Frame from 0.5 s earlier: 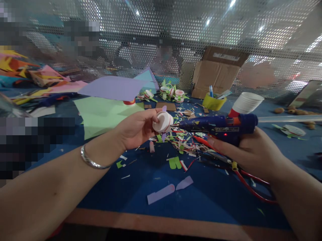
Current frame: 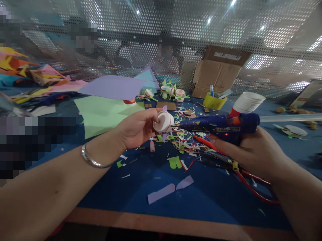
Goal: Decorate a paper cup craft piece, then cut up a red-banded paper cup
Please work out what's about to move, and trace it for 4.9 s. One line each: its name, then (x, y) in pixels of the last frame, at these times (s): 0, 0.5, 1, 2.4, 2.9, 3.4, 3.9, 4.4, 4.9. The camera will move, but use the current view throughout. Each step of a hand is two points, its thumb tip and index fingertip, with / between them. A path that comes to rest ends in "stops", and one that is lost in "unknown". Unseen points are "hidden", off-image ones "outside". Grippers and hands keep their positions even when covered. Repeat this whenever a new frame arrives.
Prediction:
white paper cup craft piece with purple tabs: (164, 123) (163, 123) (165, 123) (167, 127) (167, 126) (168, 128) (170, 127) (172, 134) (179, 132)
blue hot glue gun: (225, 126) (225, 121) (226, 116) (220, 126) stops
small green paper strip: (179, 162) (179, 162) (179, 162) (179, 162) (177, 159) (180, 148) (184, 147) (182, 147) hidden
left hand: (162, 122)/(166, 113) (162, 122)/(165, 116) (161, 122)/(163, 110) (164, 123)/(166, 113) (164, 123)/(166, 113) (165, 126)/(169, 115) (168, 126)/(171, 117) (170, 128)/(172, 117) (176, 127)/(177, 114)

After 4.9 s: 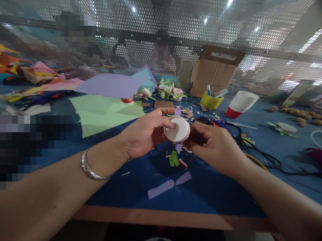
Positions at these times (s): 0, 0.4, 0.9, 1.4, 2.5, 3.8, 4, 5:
white paper cup craft piece with purple tabs: (177, 130) (178, 132) (179, 133) (176, 130) (173, 129) (174, 130) (166, 120) (164, 124)
small green paper strip: hidden hidden hidden hidden (182, 141) (181, 143) (178, 129) (173, 136)
small green paper strip: (176, 160) (176, 160) (176, 160) (176, 160) (176, 160) (176, 160) (176, 160) (192, 142)
left hand: (174, 125)/(175, 112) (176, 127)/(177, 113) (176, 128)/(177, 113) (173, 125)/(176, 114) (176, 125)/(173, 111) (177, 125)/(173, 112) (167, 117)/(166, 106) (165, 121)/(167, 111)
right hand: (185, 142)/(184, 141) (185, 143)/(187, 145) (185, 143)/(185, 143) (187, 140)/(186, 140) (183, 143)/(185, 144) (179, 144)/(183, 144) (180, 145)/(183, 148) (190, 145)/(195, 144)

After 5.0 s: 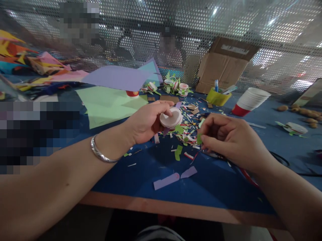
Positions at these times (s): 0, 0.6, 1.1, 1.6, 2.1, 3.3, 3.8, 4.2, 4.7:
white paper cup craft piece with purple tabs: (171, 118) (177, 118) (181, 125) (183, 129) (182, 130) (186, 130) (186, 132) (183, 122) (182, 113)
small green paper strip: (179, 130) (182, 133) (181, 139) (180, 144) (179, 145) hidden hidden hidden hidden
small green paper strip: (200, 136) (198, 133) (194, 137) (193, 138) (192, 140) hidden hidden hidden hidden
left hand: (173, 114)/(174, 105) (183, 117)/(177, 111) (189, 118)/(186, 117) (192, 122)/(188, 121) (192, 125)/(187, 121) (192, 136)/(187, 105) (192, 137)/(191, 114) (192, 124)/(179, 100) (189, 113)/(172, 91)
right hand: (197, 140)/(202, 139) (195, 131)/(196, 130) (192, 139)/(193, 122) (192, 140)/(193, 120) (191, 142)/(191, 122) (193, 135)/(196, 114) (193, 136)/(195, 114) (200, 123)/(203, 118) (193, 130)/(196, 137)

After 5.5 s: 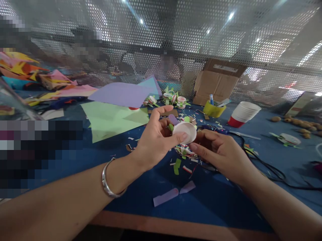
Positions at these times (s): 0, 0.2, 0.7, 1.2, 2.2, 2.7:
white paper cup craft piece with purple tabs: (185, 133) (188, 136) (191, 134) (192, 134) (196, 134) (191, 132)
left hand: (192, 135)/(173, 109) (193, 138)/(177, 112) (182, 124)/(176, 115) (180, 129)/(173, 122) (185, 130)/(182, 122) (186, 133)/(178, 121)
right hand: (189, 145)/(189, 146) (189, 144)/(188, 144) (193, 142)/(192, 141) (194, 141)/(193, 142) stops

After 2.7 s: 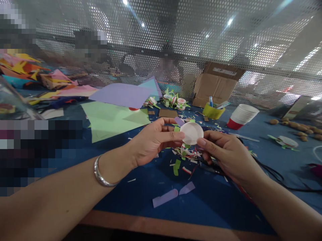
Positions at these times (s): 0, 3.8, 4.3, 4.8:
white paper cup craft piece with purple tabs: (191, 133) (158, 177) stops
dark grey pen: hidden (161, 134) (158, 132) (164, 128)
left hand: (186, 134)/(178, 122) (155, 139)/(157, 136) (150, 134)/(151, 134) (153, 137)/(152, 137)

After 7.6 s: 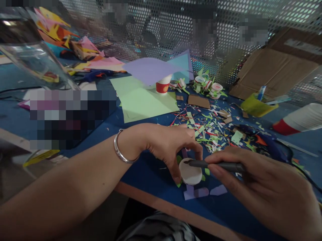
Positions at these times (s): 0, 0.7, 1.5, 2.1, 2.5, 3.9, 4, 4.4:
white paper cup craft piece with purple tabs: (191, 171) (191, 171) (190, 171) (190, 170) (190, 169) (192, 165) stops
dark grey pen: (216, 165) (216, 172) (257, 126) (275, 106) hidden hidden hidden hidden
red marker pen: (232, 149) (232, 149) (232, 149) (232, 149) (232, 149) (232, 149) (250, 157) (259, 153)
left hand: (179, 183)/(197, 164) (181, 184)/(196, 163) (180, 182)/(198, 164) (180, 183)/(198, 163) (181, 182)/(197, 162) (184, 179)/(196, 158) stops
right hand: (212, 166)/(208, 163) (212, 172)/(204, 169) unknown

